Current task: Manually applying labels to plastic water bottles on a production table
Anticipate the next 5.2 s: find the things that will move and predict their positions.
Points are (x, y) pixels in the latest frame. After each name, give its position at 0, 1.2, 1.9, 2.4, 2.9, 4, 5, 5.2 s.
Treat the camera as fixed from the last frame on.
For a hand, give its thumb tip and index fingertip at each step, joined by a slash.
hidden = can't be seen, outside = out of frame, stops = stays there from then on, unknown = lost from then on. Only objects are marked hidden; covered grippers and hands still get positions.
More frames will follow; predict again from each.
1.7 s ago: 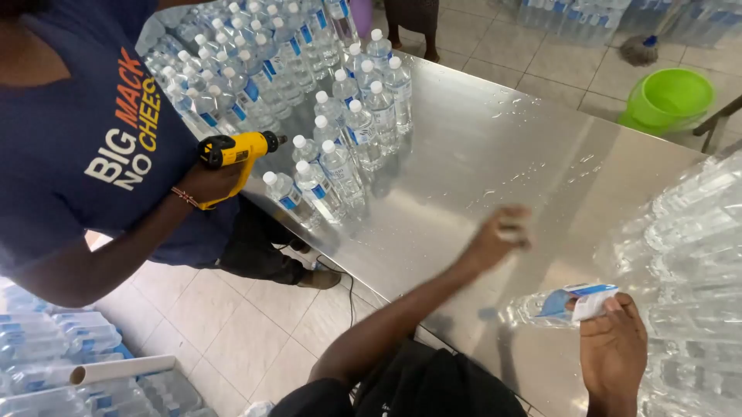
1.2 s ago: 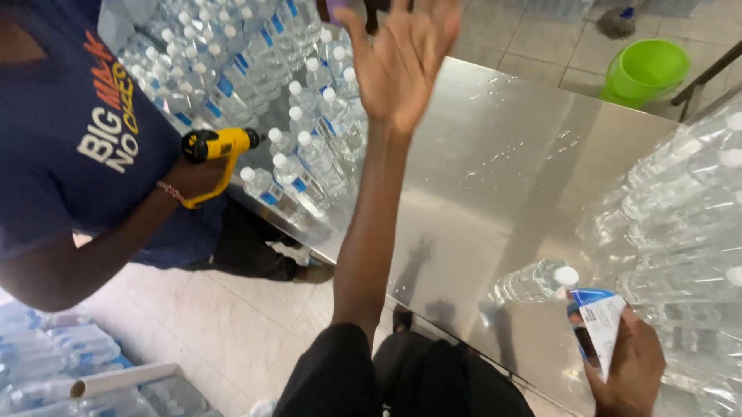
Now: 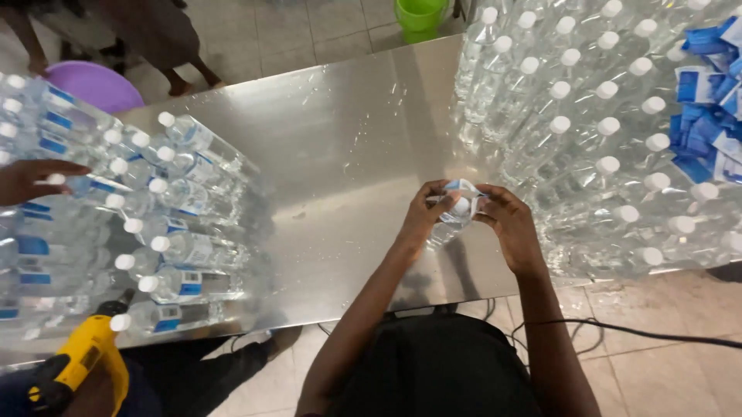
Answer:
clear water bottle with white cap: (450, 222) (463, 204) (456, 203) (452, 200) (452, 199) (454, 196) (297, 225) (211, 220)
blue and white label sleeve: (461, 200) (475, 173) (452, 190) (449, 190) (447, 187) (452, 188) (292, 227) (211, 217)
left hand: (460, 192)/(453, 181) (450, 212)/(447, 183) (440, 202)/(442, 190) (433, 210)/(434, 194) (430, 214)/(433, 205) (431, 213)/(435, 208) (296, 263)/(293, 253) (278, 296)/(263, 287)
right hand: (483, 202)/(479, 185) (476, 209)/(469, 189) (476, 205)/(471, 188) (479, 210)/(477, 192) (476, 214)/(472, 195) (448, 234)/(473, 200) (316, 251)/(325, 216) (319, 245)/(324, 202)

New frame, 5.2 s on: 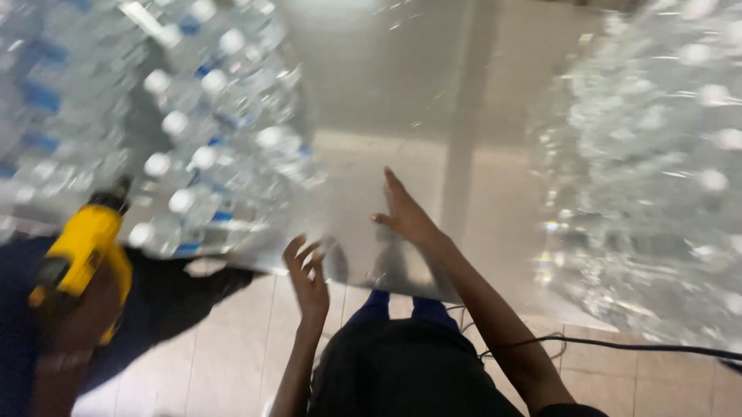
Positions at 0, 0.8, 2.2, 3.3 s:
clear water bottle with white cap: hidden (551, 124) (537, 243) (537, 243)
blue and white label sleeve: hidden hidden outside (524, 284)
left hand: (319, 253)/(304, 238) (392, 265)/(382, 246) unknown
right hand: (374, 211)/(393, 165) (560, 130)/(556, 97) outside (513, 314)/(518, 328)

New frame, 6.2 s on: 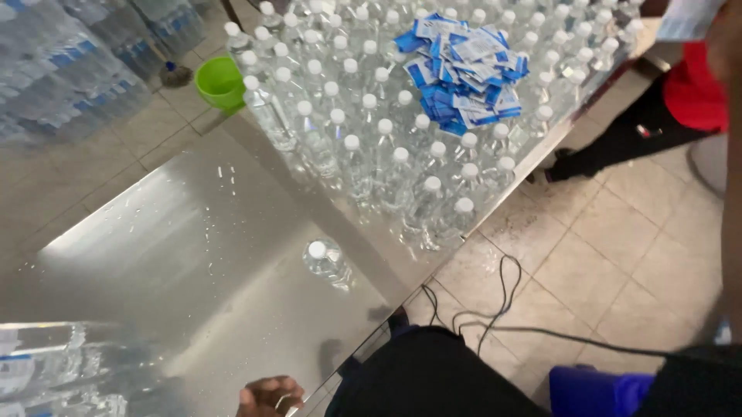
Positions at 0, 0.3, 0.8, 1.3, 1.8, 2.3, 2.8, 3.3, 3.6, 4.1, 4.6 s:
clear water bottle with white cap: (327, 262) (327, 262) (327, 262) (324, 256) (320, 249) (323, 240) (324, 236) (313, 238) stops
blue and white label sleeve: hidden (355, 252) (259, 301) (252, 222) (239, 200) (271, 187) (321, 201) (285, 216) (289, 221) (296, 225) (299, 237)
left hand: (245, 388)/(277, 380) (324, 312)/(323, 276) (279, 288)/(278, 274) (305, 247)/(299, 226) (306, 232)/(295, 229) (312, 241)/(309, 232) (311, 242)/(308, 229) (306, 256)/(299, 240) (306, 259)/(300, 241) (303, 267)/(298, 250) (304, 267)/(307, 263)

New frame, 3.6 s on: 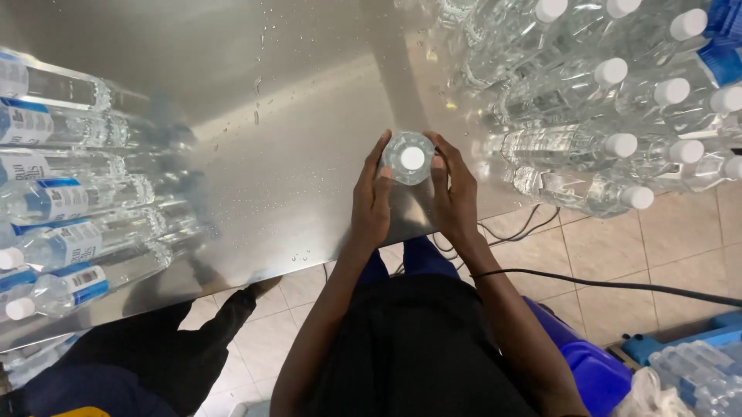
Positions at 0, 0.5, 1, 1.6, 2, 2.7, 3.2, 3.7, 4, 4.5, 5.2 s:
clear water bottle with white cap: (409, 158) (409, 159) (409, 158) (263, 169) (104, 192) stops
blue and white label sleeve: (407, 161) (409, 163) (406, 164) (259, 175) (101, 193) stops
clear water bottle with white cap: hidden hidden hidden hidden hidden outside (396, 144) (406, 148) stops
blue and white label sleeve: hidden hidden hidden hidden hidden outside outside outside outside (545, 194) (404, 243)
left hand: (385, 170)/(385, 137) (377, 175)/(377, 147) (378, 175)/(383, 169) (236, 245)/(218, 230) (228, 279)/(211, 270) unknown
right hand: (438, 157)/(432, 134) (444, 162)/(433, 138) (395, 190)/(423, 140) (266, 199)/(279, 144) (294, 143)/(303, 93) outside (397, 175)/(398, 130) outside outside (558, 234)/(542, 229) (409, 215)/(428, 224)

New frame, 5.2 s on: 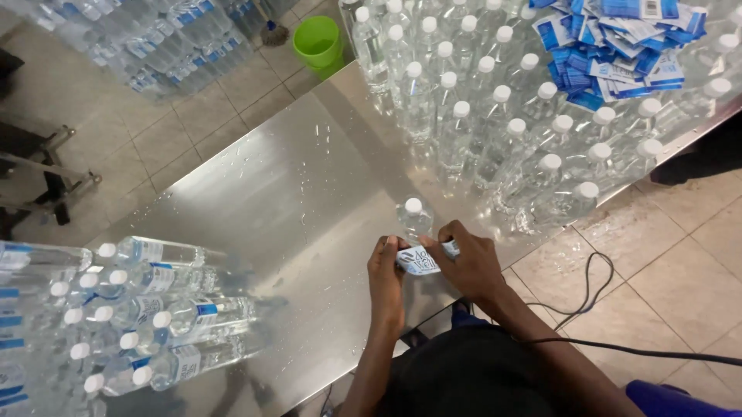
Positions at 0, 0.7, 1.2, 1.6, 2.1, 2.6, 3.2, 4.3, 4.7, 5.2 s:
clear water bottle with white cap: (415, 218) (415, 218) (415, 218) (415, 218) (414, 216) (413, 214) (415, 210) (414, 210) (411, 213) (318, 302)
blue and white label sleeve: (424, 257) (427, 293) (436, 259) (460, 232) (435, 202) (408, 200) (405, 204) (409, 209) (404, 217) (314, 306)
left hand: (394, 235)/(406, 248) (411, 248)/(424, 291) (402, 221)/(419, 255) (447, 226)/(449, 211) (433, 195)/(415, 196) (411, 197)/(400, 205) (393, 205)/(393, 189) (392, 228)/(392, 215) (385, 225)/(391, 222) (301, 340)/(285, 334)
right hand: (424, 242)/(441, 246) (419, 261)/(448, 274) (430, 279)/(425, 243) (468, 231)/(461, 219) (452, 224)/(455, 215) (427, 222)/(432, 216) (424, 194)/(423, 187) (440, 207)/(431, 186) (406, 244)/(412, 210) (314, 331)/(313, 289)

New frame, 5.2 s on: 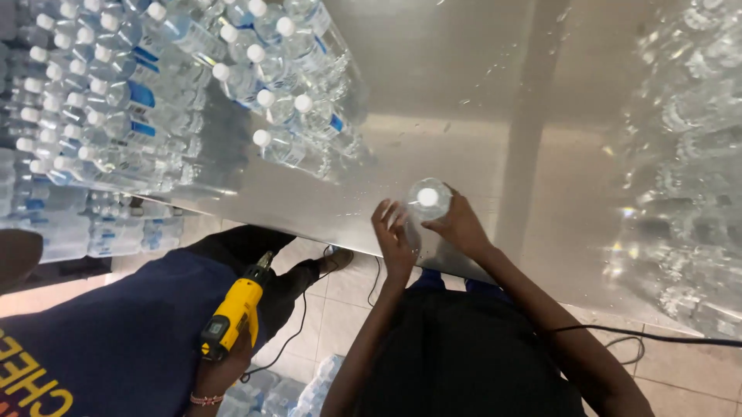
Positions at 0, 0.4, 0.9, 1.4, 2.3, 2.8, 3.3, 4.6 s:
clear water bottle with white cap: (429, 199) (300, 188) stops
blue and white label sleeve: (428, 203) (305, 190) stops
clear water bottle with white cap: hidden hidden hidden (572, 213) (459, 209) stops
blue and white label sleeve: hidden hidden hidden hidden outside (560, 256) (529, 257) (475, 275)
left hand: (398, 222)/(385, 202) (348, 203)/(304, 204) (389, 230)/(354, 216) (567, 252)/(546, 207) (648, 300)/(657, 279) (573, 249)/(563, 242) (510, 221)/(513, 264) (476, 255)/(489, 249)
right hand: (410, 222)/(432, 185) (492, 195)/(503, 148) (714, 86)/outside (594, 248)/(601, 217) outside (600, 216)/(588, 231) (519, 235)/(534, 250) (495, 272)/(500, 259)

